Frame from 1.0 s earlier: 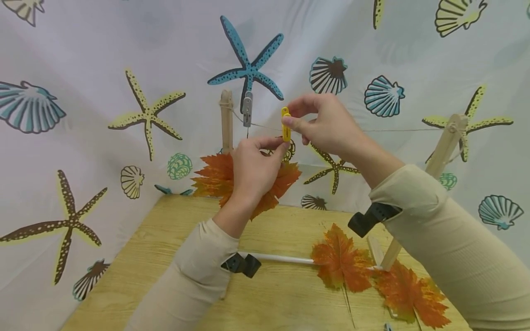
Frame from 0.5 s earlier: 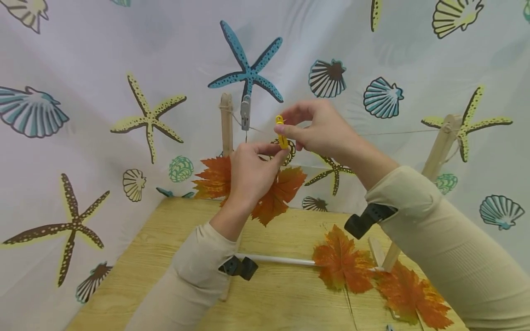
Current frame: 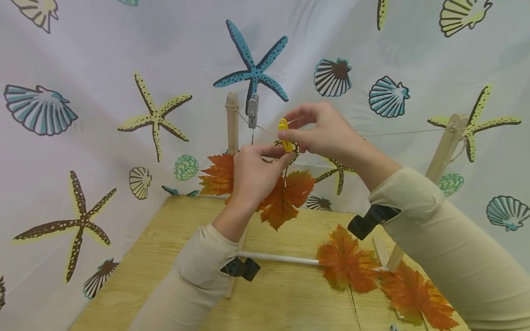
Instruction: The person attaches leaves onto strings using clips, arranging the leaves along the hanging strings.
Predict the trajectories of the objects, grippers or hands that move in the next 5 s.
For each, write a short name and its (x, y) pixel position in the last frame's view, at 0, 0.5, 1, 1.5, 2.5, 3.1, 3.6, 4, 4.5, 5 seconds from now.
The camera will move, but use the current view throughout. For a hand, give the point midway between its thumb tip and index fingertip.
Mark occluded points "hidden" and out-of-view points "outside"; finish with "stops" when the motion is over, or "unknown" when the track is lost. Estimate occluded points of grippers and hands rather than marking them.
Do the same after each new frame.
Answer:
left hand: (275, 154) (270, 153) (265, 158) (263, 164) (273, 192) (277, 205) (282, 218) (283, 226) (289, 233) (294, 246)
right hand: (266, 132) (274, 132) (293, 132) (296, 149) (300, 187) (304, 199) (304, 211) (306, 224) (309, 239) (316, 250)

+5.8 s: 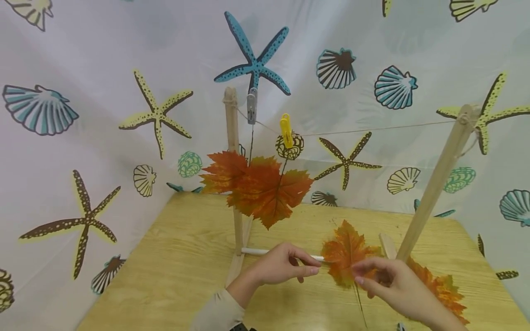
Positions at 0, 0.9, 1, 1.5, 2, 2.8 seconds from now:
orange maple leaf: (349, 254) (349, 254) (349, 254) (349, 254) (349, 254) (363, 253)
left hand: (300, 258) (309, 271) (310, 272) (325, 277) (331, 281) (343, 290)
right hand: (331, 263) (331, 279) (333, 280) (339, 289) (346, 296) (362, 310)

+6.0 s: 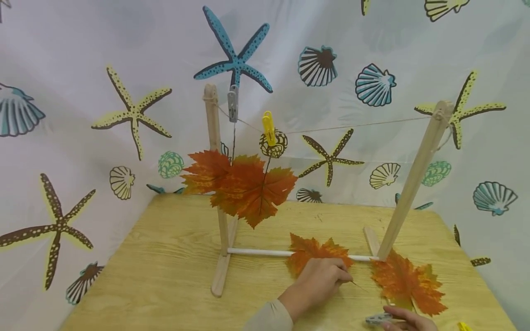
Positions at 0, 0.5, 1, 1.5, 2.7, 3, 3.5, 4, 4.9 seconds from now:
orange maple leaf: (318, 254) (313, 255) (305, 255) (300, 251) (289, 251) (285, 250) (281, 249) (275, 249) (275, 243)
grey clothespin: (379, 320) (378, 314) (376, 310) (375, 303) (373, 282) (371, 274) (368, 261) (356, 252) (346, 229)
left hand: (328, 269) (325, 267) (324, 263) (324, 260) (321, 246) (320, 242) (315, 230) (309, 225) (305, 214)
right hand: (357, 299) (357, 295) (354, 286) (353, 280) (349, 263) (347, 256) (341, 245) (333, 237) (325, 220)

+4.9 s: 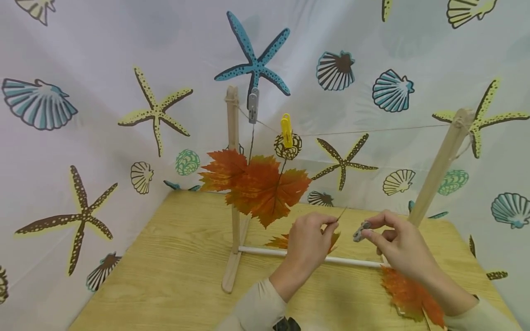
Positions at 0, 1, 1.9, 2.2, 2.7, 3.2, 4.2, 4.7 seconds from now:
orange maple leaf: (288, 243) (308, 223) (325, 214) (325, 208) (331, 204) (331, 191) (336, 185) (329, 183)
grey clothespin: (361, 232) (361, 199) (354, 173) (348, 165) (340, 155) (338, 141) (335, 129) (336, 121)
left hand: (319, 216) (321, 196) (320, 180) (319, 177) (315, 171) (313, 161) (313, 148) (310, 149)
right hand: (339, 222) (338, 191) (336, 166) (331, 158) (324, 149) (319, 134) (317, 124) (315, 119)

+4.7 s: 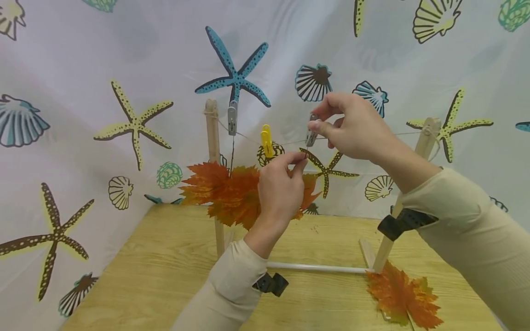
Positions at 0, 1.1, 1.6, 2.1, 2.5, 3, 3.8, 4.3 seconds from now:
orange maple leaf: (305, 194) (304, 218) (296, 212) stops
grey clothespin: (312, 131) (311, 147) stops
left hand: (290, 159) (290, 169) (288, 174) (280, 181) (283, 194) (287, 221) (291, 242) (306, 258)
right hand: (292, 130) (288, 143) (299, 144) (307, 166) (307, 193) (310, 222) (317, 262) (330, 282)

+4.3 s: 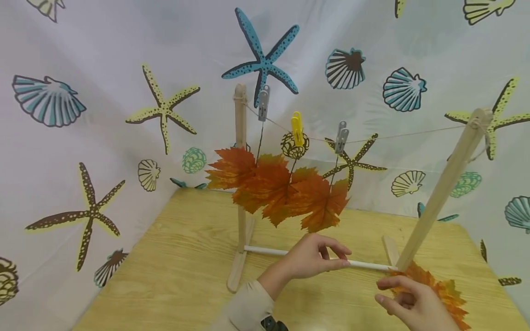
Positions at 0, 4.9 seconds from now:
orange maple leaf: (432, 294) (423, 285)
left hand: (328, 251) (402, 277)
right hand: (351, 276) (449, 298)

